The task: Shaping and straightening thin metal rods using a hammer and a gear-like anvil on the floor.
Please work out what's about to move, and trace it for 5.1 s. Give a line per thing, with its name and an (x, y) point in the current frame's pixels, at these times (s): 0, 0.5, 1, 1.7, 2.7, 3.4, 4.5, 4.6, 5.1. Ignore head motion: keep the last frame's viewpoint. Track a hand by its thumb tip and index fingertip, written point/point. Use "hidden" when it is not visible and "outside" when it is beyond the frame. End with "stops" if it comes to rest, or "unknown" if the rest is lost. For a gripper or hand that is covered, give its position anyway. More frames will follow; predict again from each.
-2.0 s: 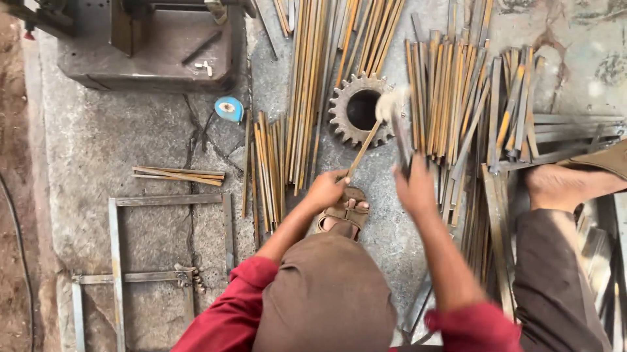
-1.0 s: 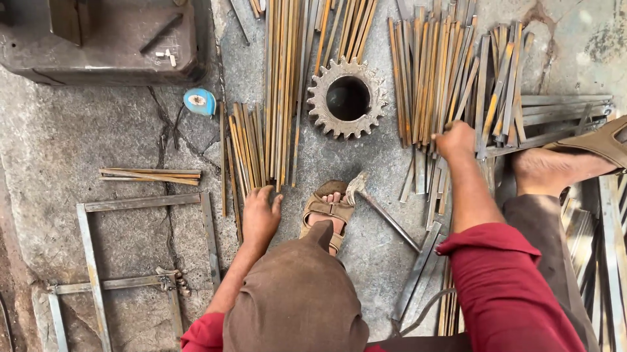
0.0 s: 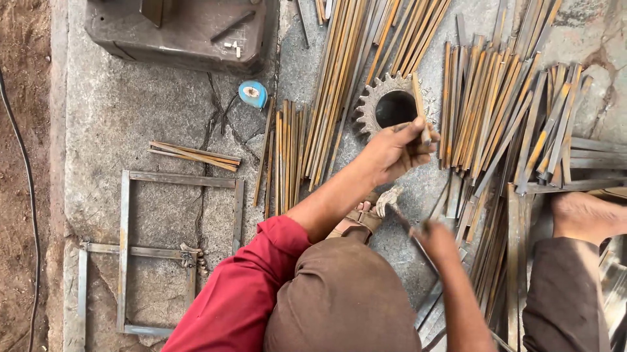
metal claw hammer: (408, 228) (415, 225) (533, 158) (490, 82) (406, 230) (406, 230) (435, 134) (425, 132) (430, 234)
thin rusty metal rod: (420, 111) (424, 103) (400, 101) (391, 121) (401, 194) (421, 115) (386, 120) (382, 122) (312, 152)
left hand: (418, 120)/(426, 129) (420, 115)/(441, 115) (377, 144)/(378, 157) (367, 161)/(362, 161) (402, 196)/(404, 201) (419, 125)/(436, 125) (366, 155)/(368, 170) (364, 154)/(365, 169) (313, 178)/(307, 179)
right hand: (413, 230)/(423, 227) (416, 245)/(424, 244) (472, 186)/(482, 182) (457, 130)/(469, 135) (422, 191)/(442, 155) (425, 168)/(426, 176) (424, 160)/(426, 171) (405, 165)/(414, 166) (423, 244)/(427, 248)

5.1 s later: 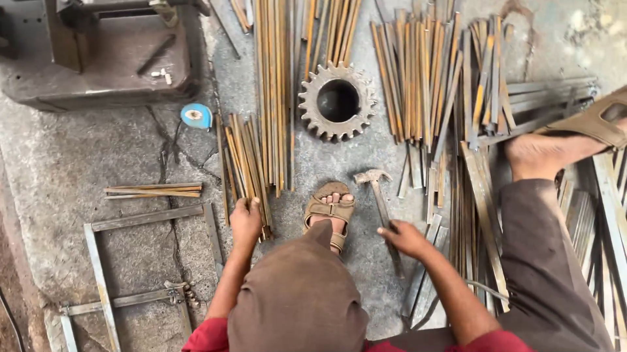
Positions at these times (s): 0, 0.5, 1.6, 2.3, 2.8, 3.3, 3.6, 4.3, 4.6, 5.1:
metal claw hammer: (383, 215) (353, 208) (353, 208) (353, 208) (353, 208) (353, 208) (361, 211) (399, 144) (337, 134) (354, 114)
thin rusty metal rod: hidden hidden hidden hidden (324, 109) (313, 104) (317, 104) (303, 123) (304, 133) (309, 133)
left hand: (255, 199)/(252, 201) (266, 195)/(253, 187) (255, 199)/(245, 188) (252, 199)/(243, 189) (278, 189)/(272, 182) (316, 123)/(328, 117) (318, 115)/(333, 111) (300, 170)/(304, 178) (302, 169)/(305, 180) (305, 179)/(304, 186)
right hand: (380, 226)/(387, 228) (401, 96)/(408, 85) (406, 76)/(423, 65) (394, 88)/(404, 74) (324, 125)/(325, 113) (356, 178)/(361, 170) (366, 238)/(374, 231) (380, 202)/(390, 199) (348, 153)/(356, 148) (354, 157)/(363, 152)

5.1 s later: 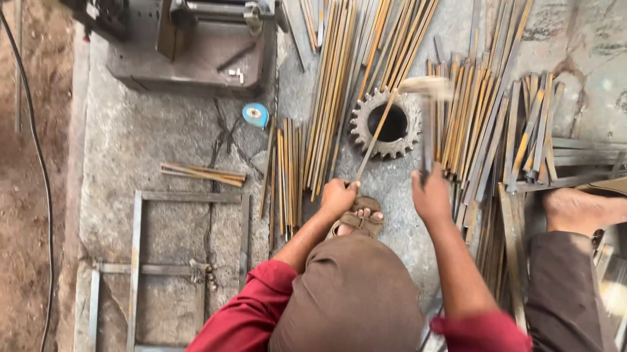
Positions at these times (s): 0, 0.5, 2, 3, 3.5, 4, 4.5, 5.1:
metal claw hammer: (428, 132) (412, 228) (401, 231) (518, 190) (466, 131) (416, 230) (406, 239) (409, 240)
thin rusty metal rod: (374, 140) (406, 118) (406, 117) (384, 125) (388, 129) (406, 143) (428, 125) (430, 124)
left hand: (358, 182)/(354, 189) (407, 135)/(421, 142) (404, 133)/(419, 133) (363, 162)/(359, 168) (367, 165)/(365, 176) (402, 158)/(415, 163) (424, 132)/(443, 135) (426, 131)/(443, 128)
right hand: (415, 173)/(425, 171) (418, 257)/(412, 266) (411, 186)/(414, 192) (446, 182)/(445, 184) (430, 163)/(444, 158) (405, 254)/(406, 260) (397, 265)/(401, 262) (404, 267)/(416, 259)

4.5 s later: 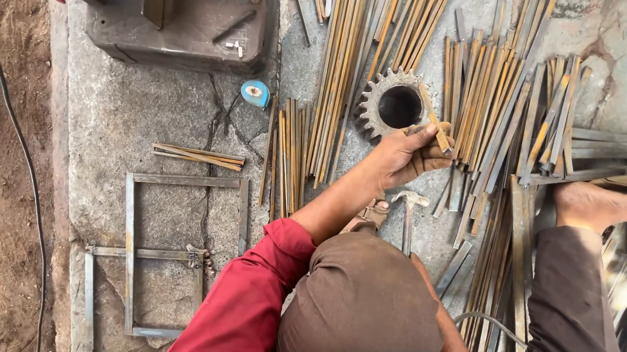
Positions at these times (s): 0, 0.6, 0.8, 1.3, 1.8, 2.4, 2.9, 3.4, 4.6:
metal claw hammer: (408, 233) (411, 234) (417, 228) (538, 188) (444, 182) (418, 220) (482, 124) (437, 199) (443, 200)
thin rusty metal rod: (434, 117) (436, 116) (413, 134) (392, 101) (391, 112) (416, 104) (387, 117) (406, 118) (387, 122)
left hand: (430, 124)/(450, 127) (432, 124)/(450, 120) (416, 155)/(423, 160) (377, 140)/(372, 148) (379, 148)/(381, 156) (414, 108)/(431, 119) (368, 160)/(369, 168) (399, 138)/(414, 146) (375, 166)/(385, 163)
right hand: (398, 259)/(402, 256) (405, 262)/(417, 254) (410, 256)/(423, 255) (461, 208)/(467, 212) (425, 213)/(431, 214) (409, 244)/(409, 252) (454, 149)/(459, 145) (425, 235)/(433, 236) (429, 244)/(430, 244)

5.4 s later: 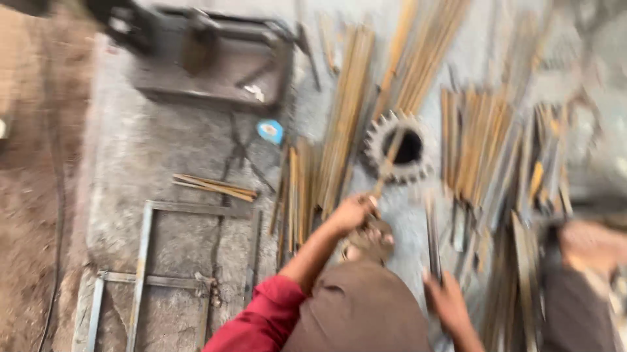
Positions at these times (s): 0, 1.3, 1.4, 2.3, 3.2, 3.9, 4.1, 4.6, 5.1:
metal claw hammer: (433, 244) (408, 257) (408, 257) (418, 265) (419, 271) (432, 192) (445, 187) (446, 247) (467, 179)
thin rusty metal rod: (388, 164) (398, 155) (402, 150) (430, 153) (393, 157) (398, 129) (399, 138) (400, 146) (391, 160)
left hand: (376, 201)/(379, 204) (388, 191)/(391, 196) (394, 175)/(402, 179) (429, 161)/(442, 165) (363, 196)/(360, 185) (375, 169)/(358, 169) (374, 174)/(359, 174) (379, 189)/(383, 189) (372, 200)/(369, 211)
right hand: (424, 275)/(430, 291) (400, 169)/(393, 173) (419, 178)/(411, 177) (412, 292)/(428, 283) (405, 285)/(411, 285) (415, 216)/(427, 210) (425, 220)/(436, 218) (433, 285)/(439, 292) (443, 220)/(452, 217)

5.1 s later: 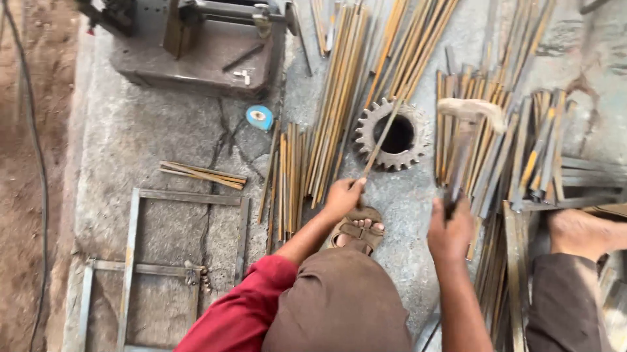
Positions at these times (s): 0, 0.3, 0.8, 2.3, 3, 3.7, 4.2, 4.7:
metal claw hammer: (460, 156) (468, 139) (421, 213) (406, 156) (397, 236) (397, 236) (395, 234) (509, 165)
thin rusty metal rod: (383, 137) (374, 156) (387, 143) (360, 147) (393, 205) (403, 140) (407, 134) (381, 145)
left hand: (363, 180)/(361, 191) (353, 200)/(351, 212) (378, 179)/(387, 187) (351, 188)/(350, 194) (383, 206)/(391, 211) (400, 151)/(415, 149) (403, 140)/(421, 140) (364, 178)/(367, 191)
right hand: (436, 200)/(445, 196) (433, 174)/(448, 169) (412, 245)/(418, 253) (392, 196)/(406, 190) (413, 193)/(422, 167) (404, 213)/(407, 213) (393, 270)/(401, 267) (451, 225)/(464, 225)

